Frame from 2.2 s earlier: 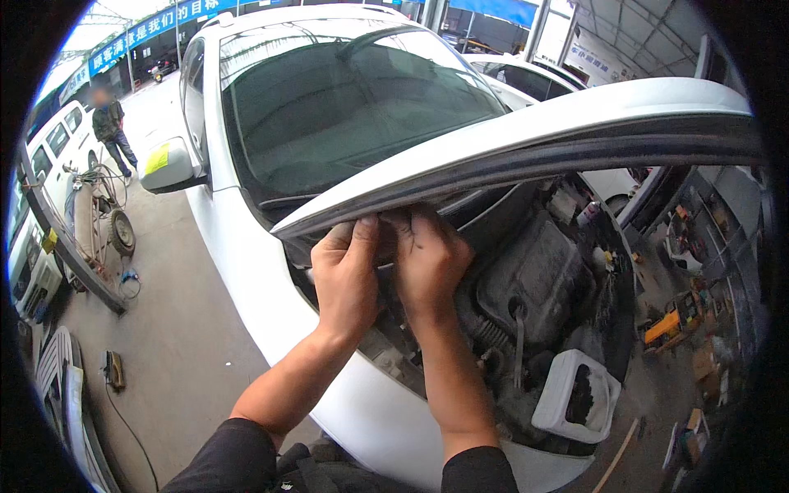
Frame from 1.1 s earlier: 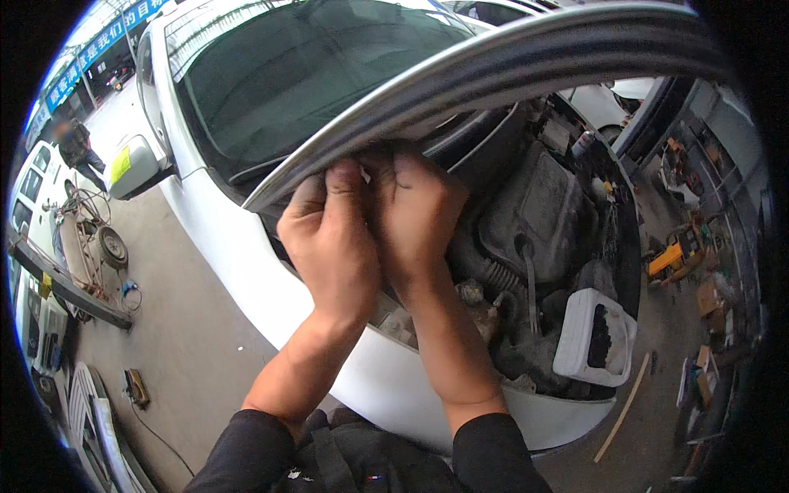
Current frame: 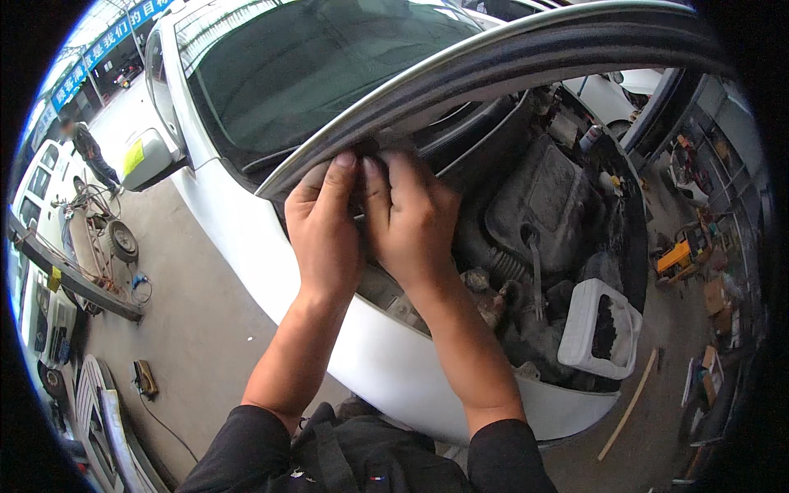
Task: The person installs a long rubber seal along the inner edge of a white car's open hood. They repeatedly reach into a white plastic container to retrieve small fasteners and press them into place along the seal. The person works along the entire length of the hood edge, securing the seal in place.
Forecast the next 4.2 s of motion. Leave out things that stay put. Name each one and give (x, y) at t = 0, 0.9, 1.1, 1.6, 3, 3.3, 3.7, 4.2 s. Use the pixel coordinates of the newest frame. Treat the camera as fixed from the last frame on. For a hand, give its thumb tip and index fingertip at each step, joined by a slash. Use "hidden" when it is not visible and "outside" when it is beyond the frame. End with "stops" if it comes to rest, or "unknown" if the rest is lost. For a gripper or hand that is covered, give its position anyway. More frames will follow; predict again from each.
white car hood: (518, 59) (590, 37) (590, 19) (575, 27) (633, 25) hidden hidden hidden
long black rubber seal: (487, 76) (559, 44) (556, 24) (541, 59) outside outside hidden (668, 23)
metal pry tool: (536, 274) (536, 274) (536, 274) (536, 274) (491, 313) (540, 365) (551, 380) (643, 298)
left hand: (339, 156)/(363, 150) (321, 191)/(337, 185) (343, 183)/(352, 179) (359, 158)/(366, 153) (346, 122)/(359, 120) (433, 102)/(431, 93) unknown
right hand: (369, 161)/(374, 158) (339, 166)/(363, 157) (323, 162)/(344, 159) (343, 155)/(374, 144) (517, 370)/(533, 354) (567, 411)/(574, 401) (566, 420)/(571, 413) (665, 323)/(661, 320)

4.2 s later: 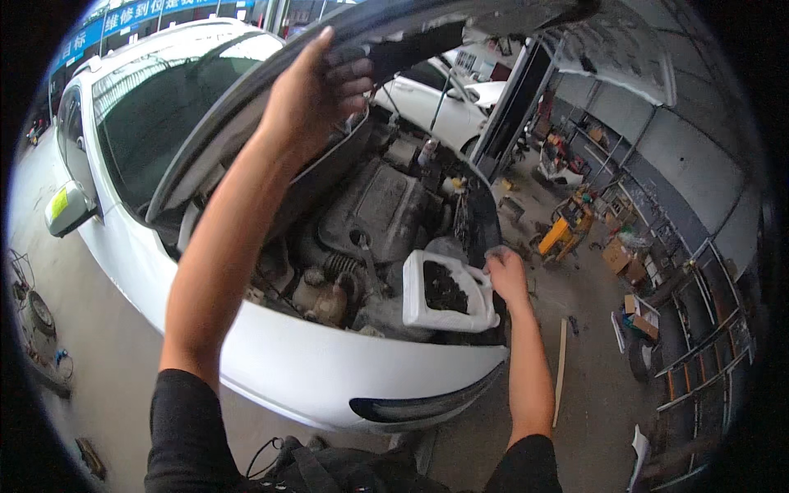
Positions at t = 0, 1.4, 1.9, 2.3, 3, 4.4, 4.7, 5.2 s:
white car hood: (407, 43) (464, 11) (466, 11) (463, 8) (455, 12) (485, 23) (489, 24) (479, 26)
long black rubber seal: (296, 55) outside outside (359, 4) (365, 6) outside outside outside
metal pry tool: (491, 259) (387, 54) (365, 44) (362, 44) (361, 48) outside outside outside
left hand: (327, 37)/(356, 50) (326, 47)/(328, 30) (341, 34)/(336, 31) (342, 33)/(343, 31) (335, 38)/(337, 28) outside outside outside
right hand: (488, 256)/(487, 257) (439, 66)/(445, 67) (440, 50)/(438, 50) (430, 55)/(429, 58) (407, 54)/(406, 51) (546, 9)/(536, 4) (526, 4)/(516, 4) outside

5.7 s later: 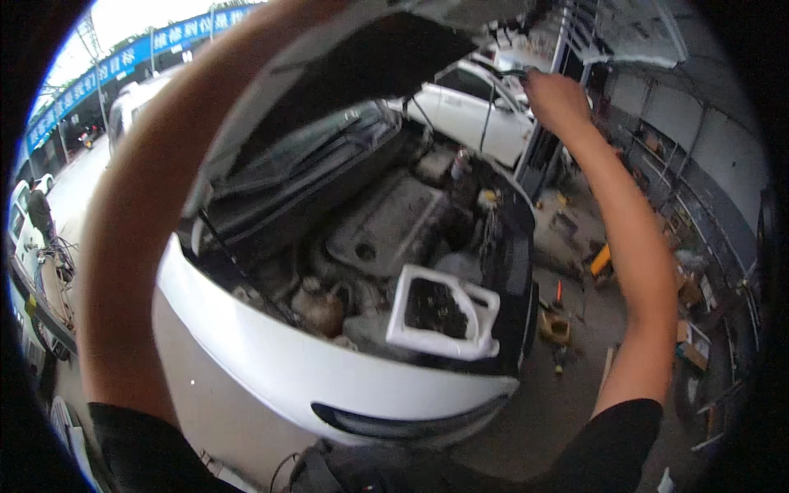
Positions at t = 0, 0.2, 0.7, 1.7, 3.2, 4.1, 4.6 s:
white car hood: (382, 43) (365, 78) (340, 91) (327, 99) (276, 132) stops
long black rubber seal: (311, 30) (273, 63) (203, 150) hidden (192, 152) hidden hidden
metal pry tool: (520, 75) (551, 229) (505, 283) (451, 296) (487, 286) (531, 364) (524, 374)
left hand: outside outside (292, 18)/(276, 12) (306, 15)/(276, 28) (438, 296)/(439, 291) (441, 319)/(449, 315) (452, 324)/(457, 323)
right hand: (544, 98)/(547, 98) (546, 232)/(554, 229) (503, 286)/(506, 289) (452, 303)/(459, 305) (485, 295)/(489, 297) (522, 370)/(519, 371) (513, 381)/(512, 383)

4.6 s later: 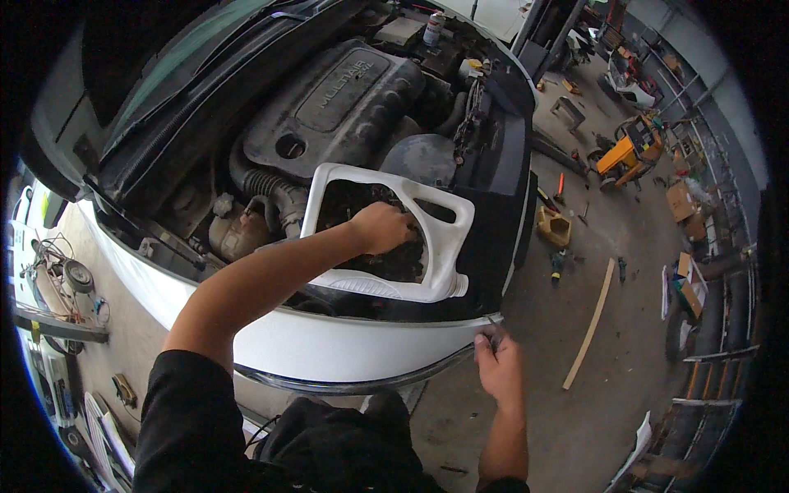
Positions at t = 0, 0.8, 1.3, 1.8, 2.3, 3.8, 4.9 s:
metal pry tool: (496, 333) (478, 325) (420, 255) (349, 208) (378, 208) (324, 252) (324, 252)
small black push clip: hidden hidden (359, 236) (273, 280) (239, 291) (183, 274) hidden
left hand: (398, 237)/(407, 234) (399, 226)/(401, 224) (354, 229)/(359, 232) (265, 275)/(277, 276) (228, 290)/(245, 284) (190, 282)/(193, 280) (343, 259)/(342, 261)
right hand: (480, 337)/(480, 338) (467, 330)/(464, 330) (411, 265)/(417, 266) (357, 223)/(366, 211) (377, 228)/(389, 216) (227, 290)/(241, 277) (403, 234)/(406, 233)

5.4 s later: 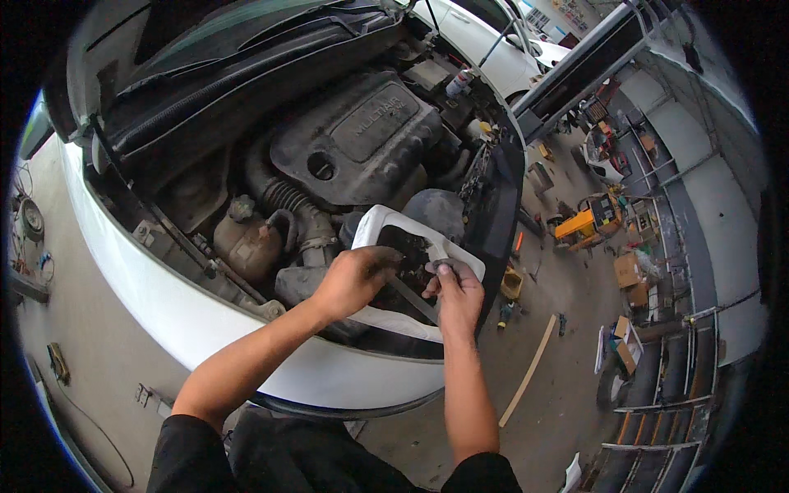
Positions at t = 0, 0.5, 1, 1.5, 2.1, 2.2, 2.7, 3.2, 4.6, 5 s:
small black push clip: hidden (422, 283) hidden hidden hidden hidden (290, 298) (282, 311) (114, 86) (110, 20)
left hand: (391, 277)/(398, 261) (414, 293)/(414, 279) (333, 328)/(330, 320) (335, 332)/(333, 327) (305, 298)/(312, 300) (302, 300)/(308, 297) (281, 300)/(297, 297) (271, 314)/(288, 307) (101, 91)/(121, 87) unknown
right hand: (440, 267)/(437, 261) (432, 290)/(429, 283) (415, 284)/(421, 282) (409, 280)/(411, 279) (409, 275)/(412, 269) (410, 278)/(412, 272) (405, 276)/(411, 271) (405, 272)/(408, 265) (119, 107)/(121, 87) (109, 26)/(121, 10)

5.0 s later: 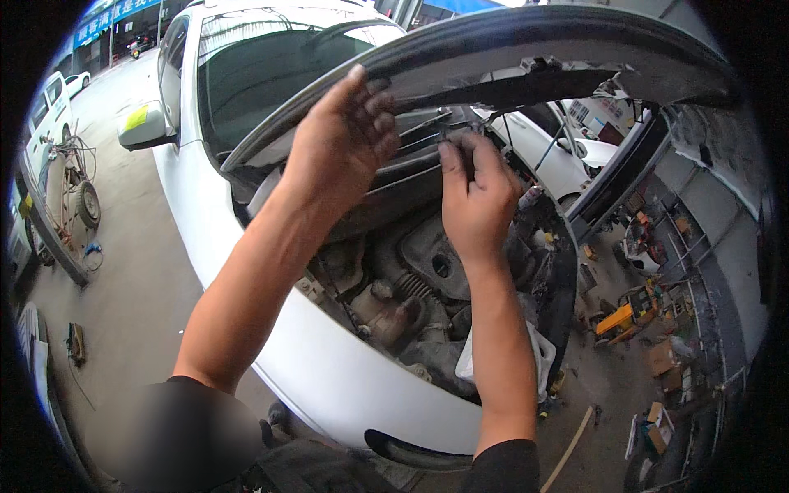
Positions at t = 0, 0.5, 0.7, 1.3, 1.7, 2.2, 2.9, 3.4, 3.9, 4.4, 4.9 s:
white car hood: (518, 68) (475, 79) (477, 78) (562, 62) (564, 63) (539, 55) (543, 58) (534, 54) (487, 54) (471, 58) (579, 53)
long black rubber seal: (444, 43) (340, 70) (353, 63) (464, 16) (468, 20) (435, 23) (462, 27) (474, 34) (462, 79) (465, 92) (521, 40)
small black push clip: (444, 138) (439, 132) (434, 133) (510, 70) (510, 68) (485, 73) (488, 91) (490, 84) (491, 94) (466, 95) (542, 61)
left hand: (356, 70)/(378, 88) (306, 116)/(317, 120) (324, 115)/(331, 123) (430, 28)/(447, 45) (438, 53)/(448, 62) (401, 69)/(396, 72) (431, 65)/(432, 81) (425, 69)/(426, 82) (417, 55)/(441, 83) (429, 73)/(441, 89) (428, 64)/(428, 76)
right hand: (448, 146)/(455, 138) (442, 141)/(443, 138) (437, 142)/(438, 137) (513, 83)/(511, 79) (515, 82)/(512, 78) (491, 84)/(490, 80) (495, 101)/(494, 96) (497, 98)/(501, 88) (492, 101)/(497, 95) (465, 100)/(464, 94) (549, 73)/(551, 67)

